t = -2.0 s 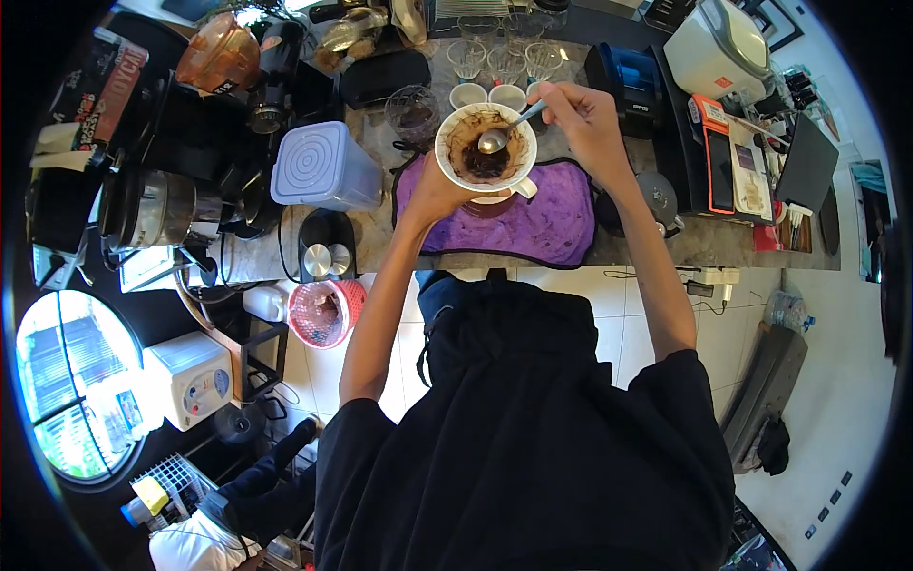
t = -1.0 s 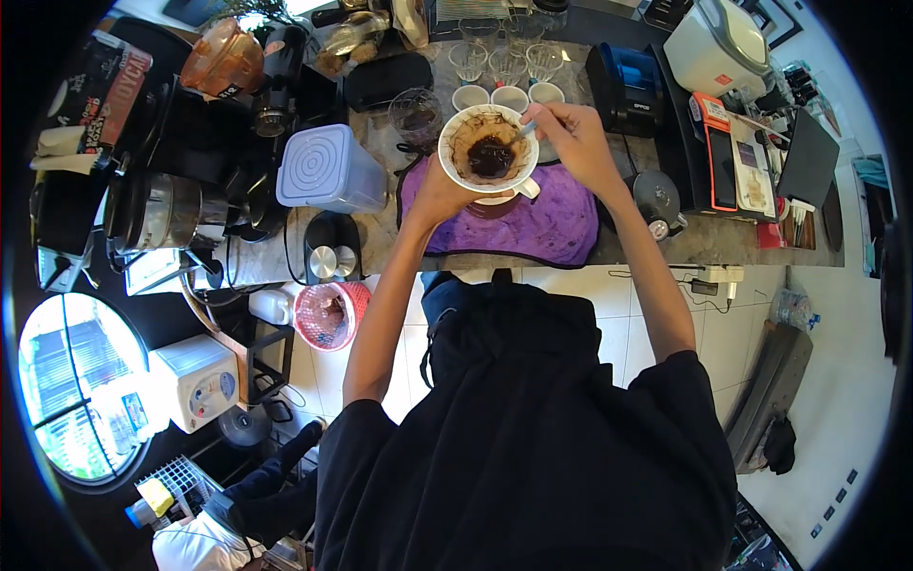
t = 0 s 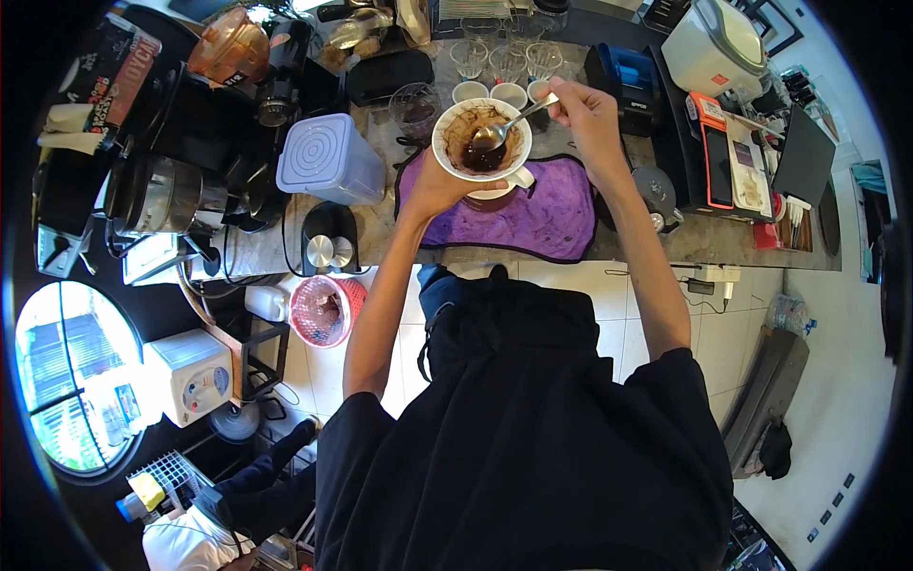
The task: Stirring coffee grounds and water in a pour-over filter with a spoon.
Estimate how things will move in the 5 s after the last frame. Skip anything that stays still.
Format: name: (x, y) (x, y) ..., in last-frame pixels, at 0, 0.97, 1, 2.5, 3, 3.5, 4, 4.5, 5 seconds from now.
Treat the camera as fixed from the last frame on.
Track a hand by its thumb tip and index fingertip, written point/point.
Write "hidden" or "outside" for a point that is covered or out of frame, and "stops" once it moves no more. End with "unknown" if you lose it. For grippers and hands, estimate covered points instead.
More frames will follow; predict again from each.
left hand: (508, 186)/(487, 124) (513, 186)/(490, 116) stops
right hand: (553, 82)/(535, 98) (547, 83)/(537, 98) (545, 87)/(535, 101) (548, 69)/(532, 85) (554, 73)/(534, 89) (540, 87)/(529, 99) (566, 64)/(544, 78) (553, 86)/(536, 102) (558, 83)/(545, 95)

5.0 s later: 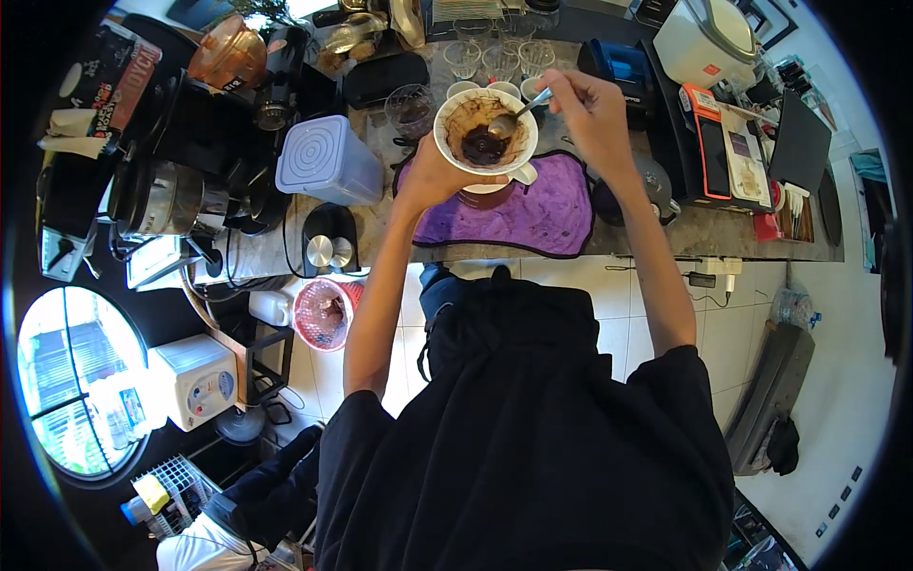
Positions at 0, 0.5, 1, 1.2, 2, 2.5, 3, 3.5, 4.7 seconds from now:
right hand: (549, 77)/(537, 90) (557, 68)/(536, 81) (531, 92)/(521, 105) (548, 82)/(531, 96) (542, 82)/(525, 97) (534, 88)/(524, 100) (555, 67)/(535, 80) (545, 89)/(529, 104) (549, 70)/(535, 85)

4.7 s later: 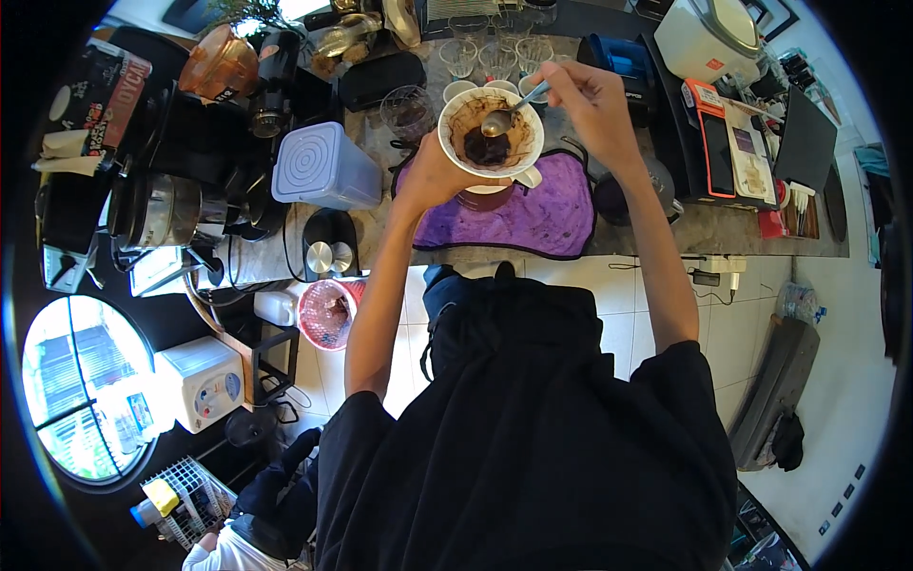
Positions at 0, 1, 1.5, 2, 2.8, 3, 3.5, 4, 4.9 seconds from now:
metal spoon: (515, 108) (513, 127) (516, 130) (515, 121) (495, 126) (502, 126) (513, 121) (501, 116) (515, 119)
right hand: (546, 70)/(533, 86) (535, 91)/(524, 104) (534, 97)/(530, 108) (545, 87)/(534, 100) (534, 84)/(515, 99) (539, 85)/(521, 97) (547, 85)/(532, 97) (538, 80)/(521, 92) (563, 81)/(541, 95)

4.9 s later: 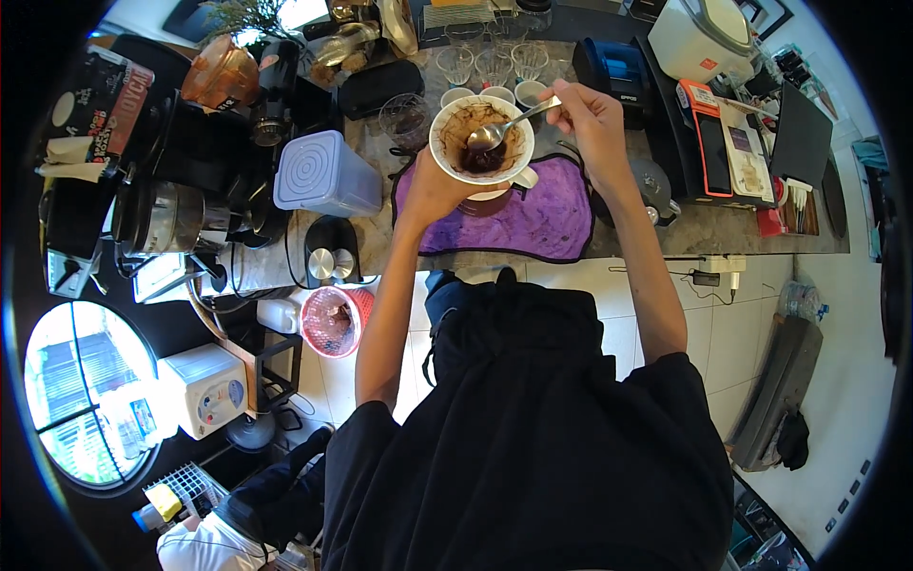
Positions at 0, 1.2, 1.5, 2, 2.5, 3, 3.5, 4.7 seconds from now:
right hand: (556, 86)/(535, 99) (547, 87)/(529, 104) (536, 96)/(524, 109) (545, 88)/(531, 103) (547, 81)/(529, 95) (540, 75)/(525, 92) (537, 66)/(522, 83) (522, 74)/(514, 87)

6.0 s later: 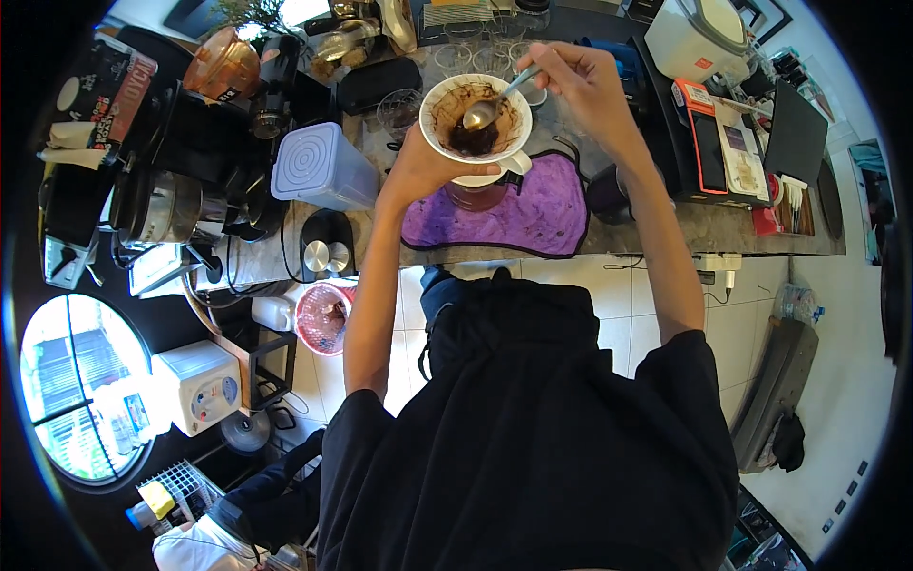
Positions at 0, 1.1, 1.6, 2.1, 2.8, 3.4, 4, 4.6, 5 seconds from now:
metal spoon: (501, 97) (501, 111) (501, 112) (499, 114) (501, 106) (500, 113) (504, 116) (505, 114) (502, 106)
right hand: (533, 52)/(519, 67) (523, 69)/(512, 84) (522, 71)/(510, 85) (520, 71)/(510, 86) (531, 64)/(515, 80) (523, 72)/(511, 88) (526, 74)/(513, 91) (528, 72)/(514, 89) (530, 67)/(516, 82)

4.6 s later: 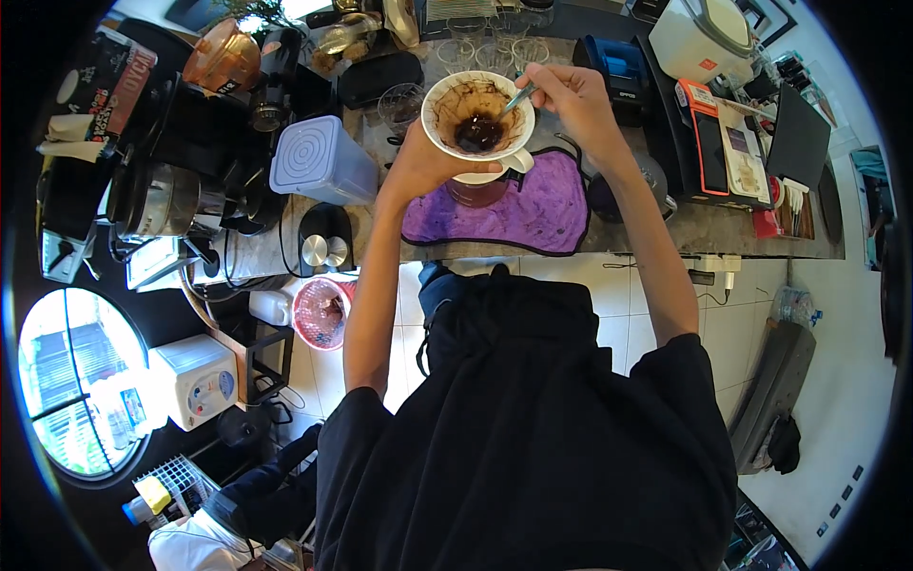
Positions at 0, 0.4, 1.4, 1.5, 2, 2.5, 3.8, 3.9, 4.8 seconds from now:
right hand: (531, 68)/(517, 85) (533, 63)/(519, 79) (532, 59)/(517, 76) (528, 65)/(516, 81) (532, 64)/(517, 79) (541, 53)/(522, 69) (532, 62)/(516, 81) stops

